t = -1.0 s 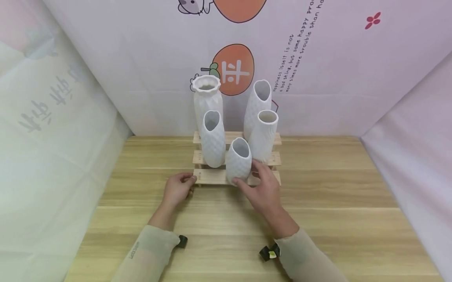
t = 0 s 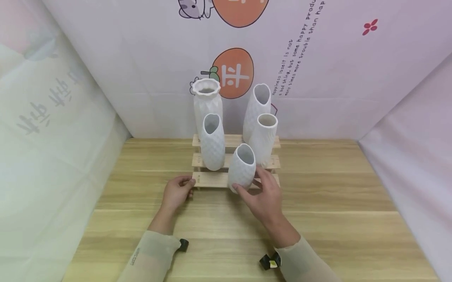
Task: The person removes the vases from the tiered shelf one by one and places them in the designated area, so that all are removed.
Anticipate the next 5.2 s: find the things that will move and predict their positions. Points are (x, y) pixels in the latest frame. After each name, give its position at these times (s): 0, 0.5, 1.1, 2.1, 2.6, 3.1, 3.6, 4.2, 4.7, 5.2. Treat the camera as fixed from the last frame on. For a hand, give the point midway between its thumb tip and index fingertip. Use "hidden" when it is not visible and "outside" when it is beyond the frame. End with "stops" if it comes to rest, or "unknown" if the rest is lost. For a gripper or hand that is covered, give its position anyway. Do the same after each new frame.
short white textured vase: (242, 168) (252, 172) (269, 174) (288, 171) (296, 168) (301, 164) (304, 160) (305, 155) stops
right hand: (247, 176) (256, 182) (273, 182) (292, 181) (300, 177) (305, 171) (307, 167) (308, 163) stops

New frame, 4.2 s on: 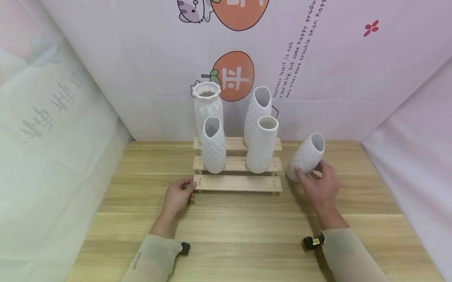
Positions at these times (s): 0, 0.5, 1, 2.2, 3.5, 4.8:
right hand: (310, 165) (309, 162) (309, 164) (312, 164) (305, 167) (280, 167)

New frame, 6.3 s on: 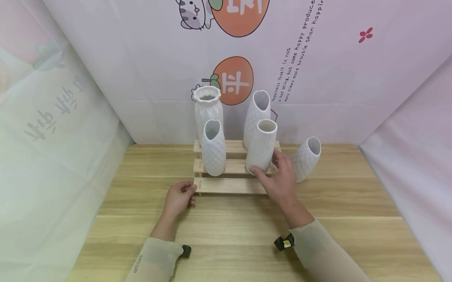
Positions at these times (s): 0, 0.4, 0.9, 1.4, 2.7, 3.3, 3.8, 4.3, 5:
white round-mouthed vase: (261, 148) (262, 148) (262, 148) (263, 151) (273, 158) (281, 160) (288, 164) (295, 167) (308, 171)
right hand: (265, 159) (265, 159) (265, 160) (265, 163) (275, 169) (282, 172) (289, 176) (295, 179) (307, 183)

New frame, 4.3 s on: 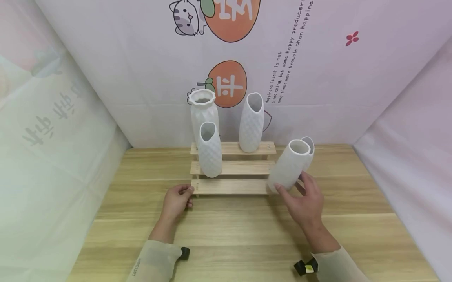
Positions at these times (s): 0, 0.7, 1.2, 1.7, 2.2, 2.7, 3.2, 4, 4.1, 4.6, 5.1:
white round-mouthed vase: (289, 167) (302, 170) (309, 171) (314, 172) (322, 172) (326, 169) (328, 167) (331, 164) stops
right hand: (290, 178) (301, 182) (308, 183) (314, 184) (321, 184) (325, 182) (326, 178) (328, 175) stops

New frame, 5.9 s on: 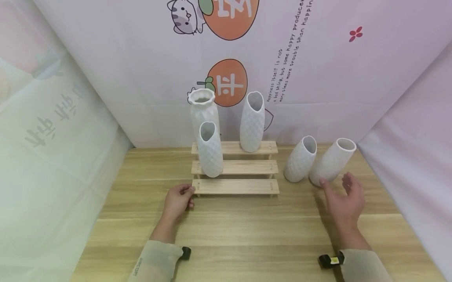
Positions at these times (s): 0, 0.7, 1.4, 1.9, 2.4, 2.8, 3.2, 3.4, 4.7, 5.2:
right hand: (338, 177) (328, 183) (310, 185) (298, 185) (285, 181) (276, 180) (267, 178) (262, 177) (238, 168) (230, 163)

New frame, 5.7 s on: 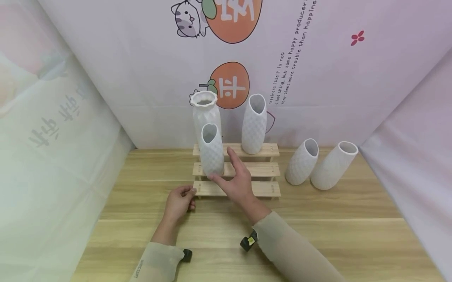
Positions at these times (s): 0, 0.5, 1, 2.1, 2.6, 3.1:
slim white textured vase: (212, 151) (212, 152) (212, 151) (215, 154) (221, 155) (230, 158)
right hand: (223, 162) (218, 161) (217, 158) (222, 161) (227, 163) (235, 167)

